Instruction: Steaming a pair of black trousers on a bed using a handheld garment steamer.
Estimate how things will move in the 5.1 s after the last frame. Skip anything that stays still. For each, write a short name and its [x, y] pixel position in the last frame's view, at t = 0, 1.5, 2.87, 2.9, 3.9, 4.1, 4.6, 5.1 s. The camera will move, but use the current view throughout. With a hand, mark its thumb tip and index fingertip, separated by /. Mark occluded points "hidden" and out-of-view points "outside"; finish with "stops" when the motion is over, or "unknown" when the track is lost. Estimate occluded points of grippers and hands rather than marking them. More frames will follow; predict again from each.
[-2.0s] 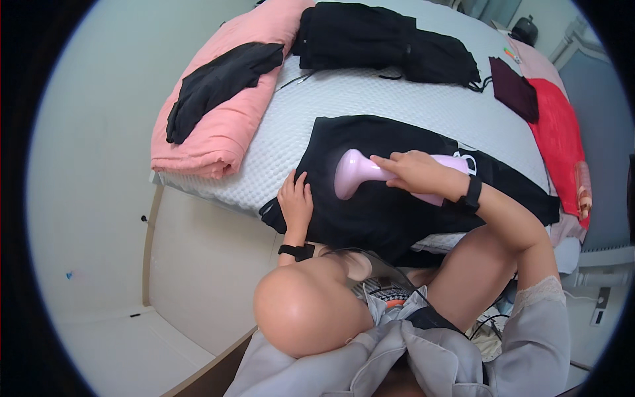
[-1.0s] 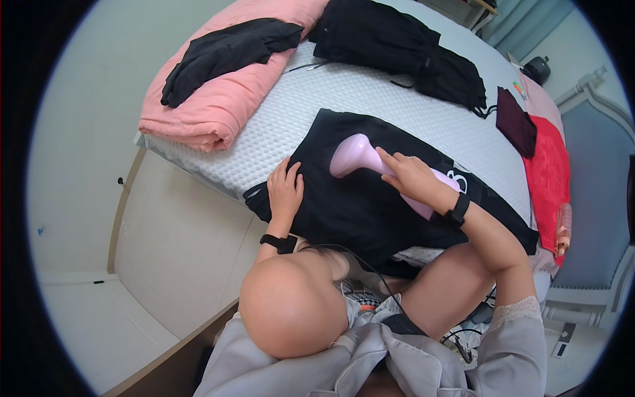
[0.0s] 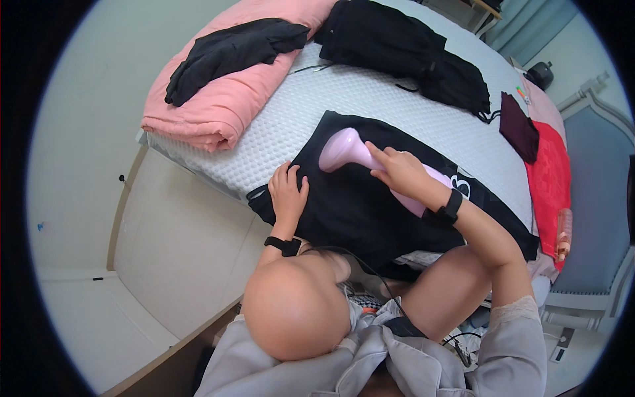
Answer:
pink handheld garment steamer: [374, 159] [391, 139] [389, 139] [387, 138] [386, 141] [386, 141] [391, 130] [399, 127]
left hand: [304, 177]/[297, 166] [343, 199]/[349, 186] [410, 237]/[421, 231] [423, 271]/[433, 265] [458, 359]/[503, 372] [381, 213]/[392, 213] [306, 155]/[291, 156] [305, 154]/[291, 156]
right hand: [376, 174]/[370, 145] [395, 152]/[388, 124] [386, 149]/[386, 123] [385, 149]/[385, 123] [383, 151]/[383, 123] [381, 151]/[383, 125] [386, 141]/[384, 115] [397, 138]/[396, 112]

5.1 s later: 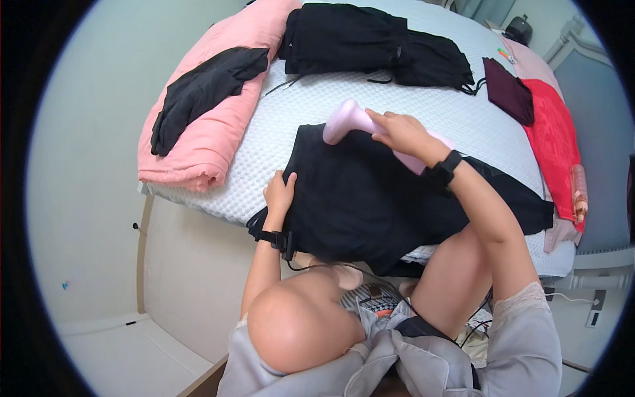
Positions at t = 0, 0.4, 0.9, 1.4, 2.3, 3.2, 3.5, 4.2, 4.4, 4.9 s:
pink handheld garment steamer: [376, 126] [387, 148] [385, 166] [397, 176] [407, 199] [416, 211] [410, 209] [427, 214] [415, 215] [451, 220]
black trousers with white lettering: [380, 195] [380, 196] [380, 196] [380, 196] [389, 213] [387, 189] stops
left hand: [294, 173]/[282, 177] [296, 176]/[285, 167] [312, 189]/[304, 169] [311, 191]/[308, 175] [300, 174]/[307, 162] [322, 218]/[322, 184] [323, 216]/[297, 188] [325, 219]/[319, 200] [324, 217]/[323, 202] [337, 210]/[340, 191]
right hand: [377, 137]/[370, 111] [389, 159]/[376, 132] [392, 178]/[373, 152] [403, 190]/[383, 163] [400, 213]/[386, 187] [413, 224]/[398, 198] [408, 222]/[394, 194] [428, 227]/[414, 201] [417, 226]/[404, 200] [455, 234]/[442, 206]

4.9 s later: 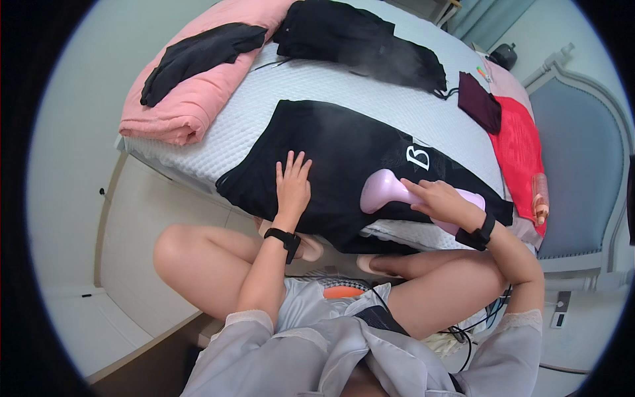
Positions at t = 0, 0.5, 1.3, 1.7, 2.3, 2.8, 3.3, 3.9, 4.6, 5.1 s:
pink handheld garment steamer: [413, 195] [409, 193] [403, 192] [395, 187] [390, 183] [414, 186] [418, 189] [408, 186] [429, 196] [431, 197]
left hand: [304, 179]/[309, 162] [309, 175]/[308, 157] [305, 173]/[305, 156] [274, 170]/[272, 168] [297, 187]/[289, 168] [295, 186]/[286, 167] [293, 184]/[285, 166] [311, 166]/[304, 145] [361, 231]/[353, 216] [338, 220]/[335, 217]
right hand: [416, 208]/[405, 181] [413, 208]/[399, 182] [410, 206]/[395, 179] [399, 202]/[385, 174] [394, 197]/[381, 170] [417, 198]/[403, 172] [420, 202]/[406, 176] [410, 199]/[395, 171] [427, 209]/[415, 182] [430, 209]/[418, 180]

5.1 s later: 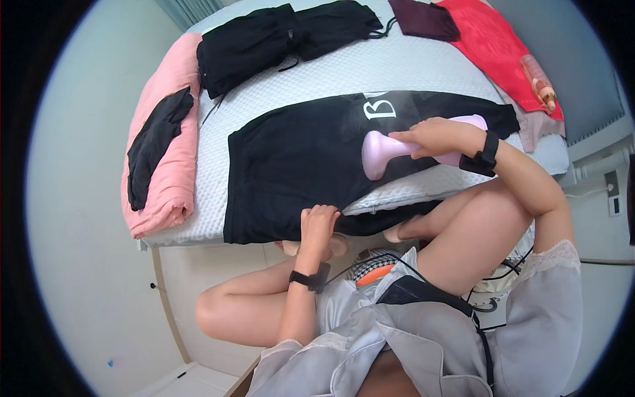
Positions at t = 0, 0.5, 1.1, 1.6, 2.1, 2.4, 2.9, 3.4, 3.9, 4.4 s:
pink handheld garment steamer: [413, 146] [411, 148] [410, 151] [410, 153] [415, 154] [396, 164] [387, 165] [381, 168] [395, 146] [401, 131]
black trousers with white lettering: [331, 156] [333, 157] [333, 158] [333, 157] [332, 157] [333, 157] [325, 163] [314, 166] stops
left hand: [338, 213]/[335, 212] [353, 209]/[353, 199] [346, 207]/[344, 206] [347, 217]/[347, 210] [340, 217]/[338, 213] [339, 221]/[338, 218] [336, 224]/[331, 237] [280, 207]/[262, 202] [258, 208]/[236, 210] [250, 200]/[240, 212]
right hand: [418, 158]/[391, 135] [417, 161]/[391, 140] [417, 163]/[390, 140] [416, 165]/[389, 144] [421, 166]/[393, 147] [404, 176]/[374, 157] [395, 176]/[363, 159] [392, 178]/[362, 161] [406, 157]/[374, 141] [413, 143]/[383, 130]

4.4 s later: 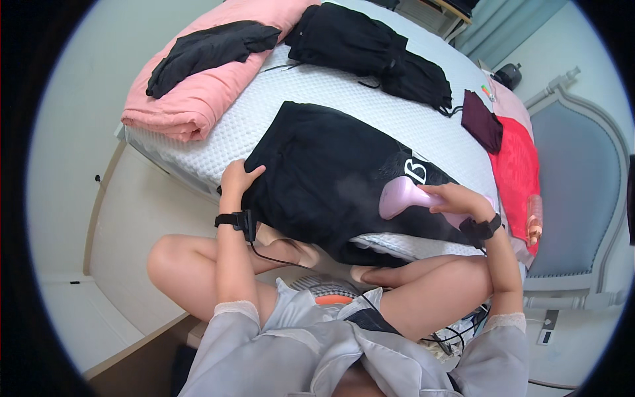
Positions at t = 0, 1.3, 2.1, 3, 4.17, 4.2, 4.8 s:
pink handheld garment steamer: [431, 198] [411, 186] [405, 172] [416, 173] [403, 156] [402, 155] [396, 144]
left hand: [262, 168]/[242, 172] [306, 186]/[295, 169] [307, 187]/[296, 170] [309, 189]/[307, 169] unknown
right hand: [434, 212]/[417, 188] [414, 200]/[399, 172] [407, 186]/[396, 159] [418, 187]/[407, 161] [400, 170]/[396, 144] [397, 167]/[394, 141] [391, 152]/[390, 127]

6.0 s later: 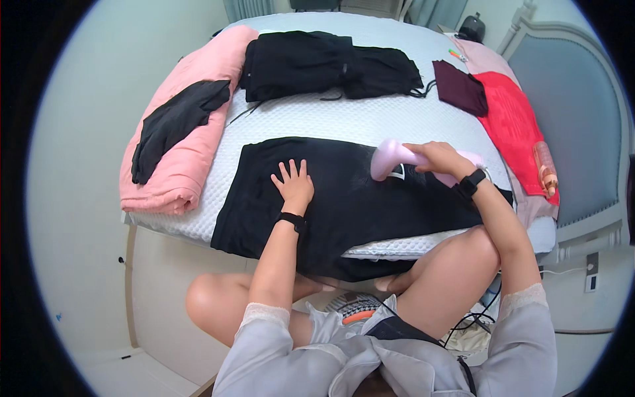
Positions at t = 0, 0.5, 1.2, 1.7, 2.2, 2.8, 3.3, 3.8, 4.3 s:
pink handheld garment steamer: [419, 158] [434, 166] [415, 181] [417, 183] [439, 198] [420, 207] [418, 211] [443, 213] [441, 206]
left hand: [311, 177]/[303, 162] [315, 177]/[310, 161] [308, 197]/[300, 180] [315, 198]/[307, 179] unknown
right hand: [420, 171]/[406, 145] [432, 178]/[418, 152] [415, 193]/[397, 168] [418, 195]/[407, 176] [442, 208]/[433, 194] [425, 220]/[417, 206] [426, 223]/[418, 207] [450, 225]/[441, 210] [445, 218]/[438, 203]

